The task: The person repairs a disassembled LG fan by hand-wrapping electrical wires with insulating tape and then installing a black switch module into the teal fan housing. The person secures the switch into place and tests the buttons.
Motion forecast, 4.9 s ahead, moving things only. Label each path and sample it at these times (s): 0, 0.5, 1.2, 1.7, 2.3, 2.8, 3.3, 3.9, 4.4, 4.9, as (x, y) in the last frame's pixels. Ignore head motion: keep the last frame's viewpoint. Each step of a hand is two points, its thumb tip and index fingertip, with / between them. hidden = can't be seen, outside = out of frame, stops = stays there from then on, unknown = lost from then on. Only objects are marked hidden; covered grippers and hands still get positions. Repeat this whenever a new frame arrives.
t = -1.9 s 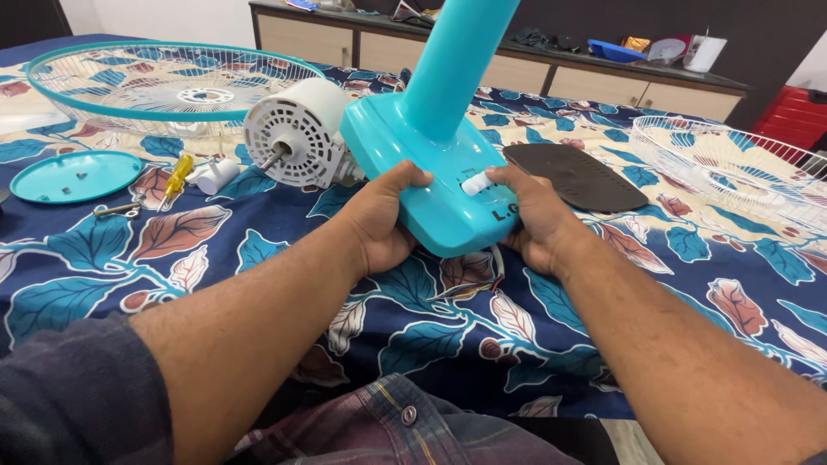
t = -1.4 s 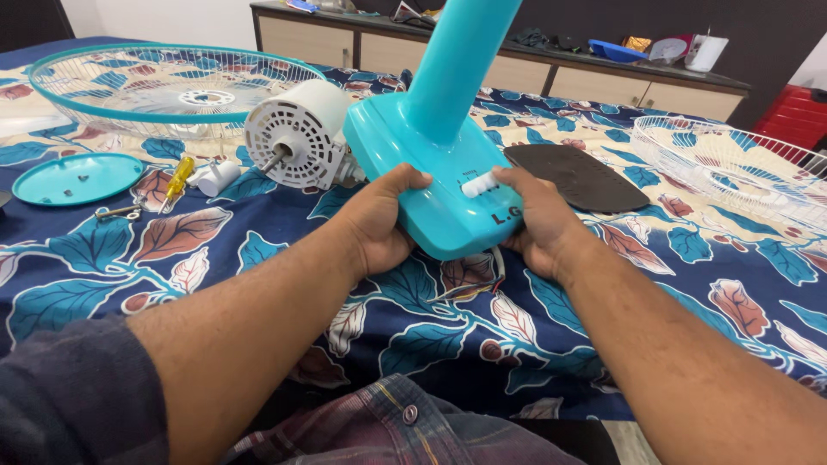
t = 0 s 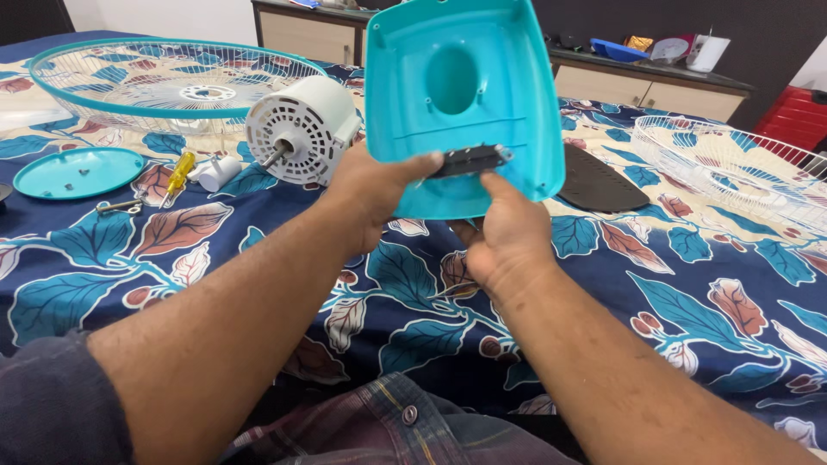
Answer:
teal fan base housing: (461, 110) (459, 127) stops
black switch module with white buttons: (467, 161) (460, 189) (459, 186) stops
left hand: (433, 159)/(420, 148) (431, 181)/(395, 152) (428, 177)/(391, 147) (427, 177)/(390, 147) (428, 181)/(388, 148) (426, 181)/(387, 152) (419, 189)/(397, 153) (420, 195)/(403, 149) (419, 194)/(384, 138) (424, 209)/(412, 191)
right hand: (489, 175)/(488, 164) (491, 185)/(526, 145) (483, 203)/(510, 161) (494, 194)/(503, 162) (490, 192)/(510, 166) (489, 193)/(512, 166) (491, 192)/(512, 164) (493, 191)/(511, 166) (494, 188)/(503, 165) (492, 185)/(506, 162)

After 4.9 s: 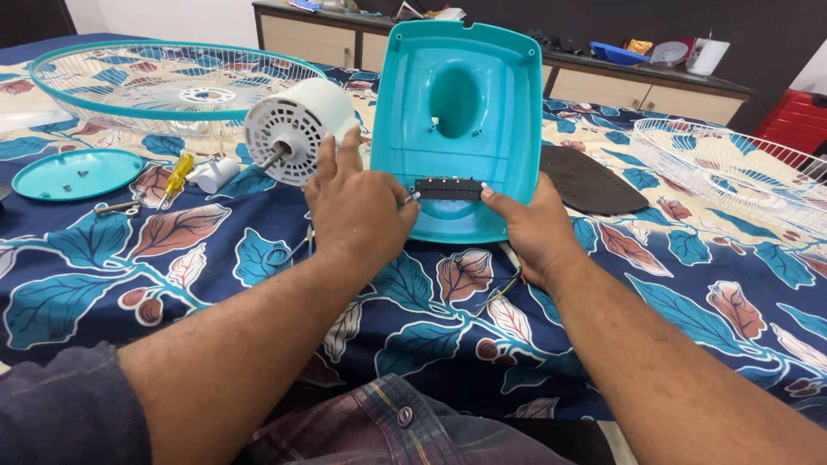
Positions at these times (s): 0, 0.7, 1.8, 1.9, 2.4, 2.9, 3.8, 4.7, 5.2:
left hand: (417, 216)/(405, 198) (420, 198)/(402, 176) (430, 193)/(421, 159) (430, 198)/(422, 169) (423, 208)/(423, 173) stops
right hand: (485, 192)/(498, 169) (487, 193)/(502, 171) (484, 193)/(506, 175) (482, 192)/(505, 174) (478, 198)/(506, 173) (479, 196)/(508, 176) (472, 202)/(475, 175) (473, 202)/(481, 184) (473, 202)/(481, 183)

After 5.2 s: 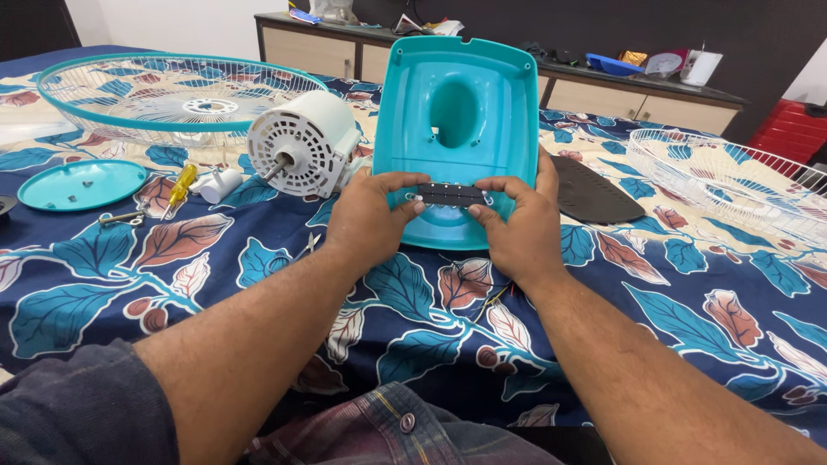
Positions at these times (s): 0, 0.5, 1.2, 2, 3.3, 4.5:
teal fan base housing: (456, 142) (457, 142) (176, 87) stops
black switch module with white buttons: (450, 194) (448, 195) (210, 149) stops
left hand: (422, 211)/(425, 180) (423, 215)/(420, 176) (272, 174)/(265, 162) (140, 203)/(151, 195) outside (57, 156)/(50, 156)
right hand: (471, 210)/(480, 192) (469, 216)/(480, 187) (294, 202)/(307, 175) (188, 188)/(181, 182) (136, 204)/(164, 179) (140, 211)/(162, 184)

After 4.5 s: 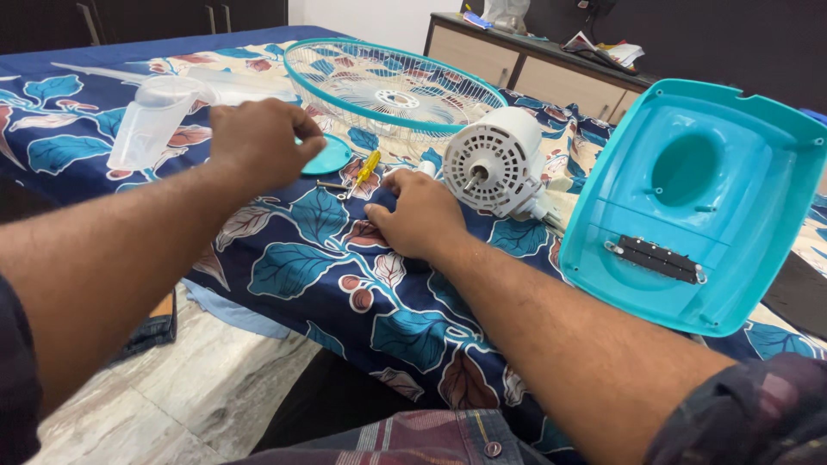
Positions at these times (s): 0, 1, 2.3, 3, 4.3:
left hand: (323, 146)/(315, 144) (515, 226)/(505, 240) (375, 157)/(355, 133) (443, 146)/(433, 138) (537, 292)/(523, 280)
right hand: (372, 211)/(389, 187) (513, 230)/(513, 227) (477, 229)/(469, 215) (505, 221)/(503, 199) (574, 372)/(573, 349)

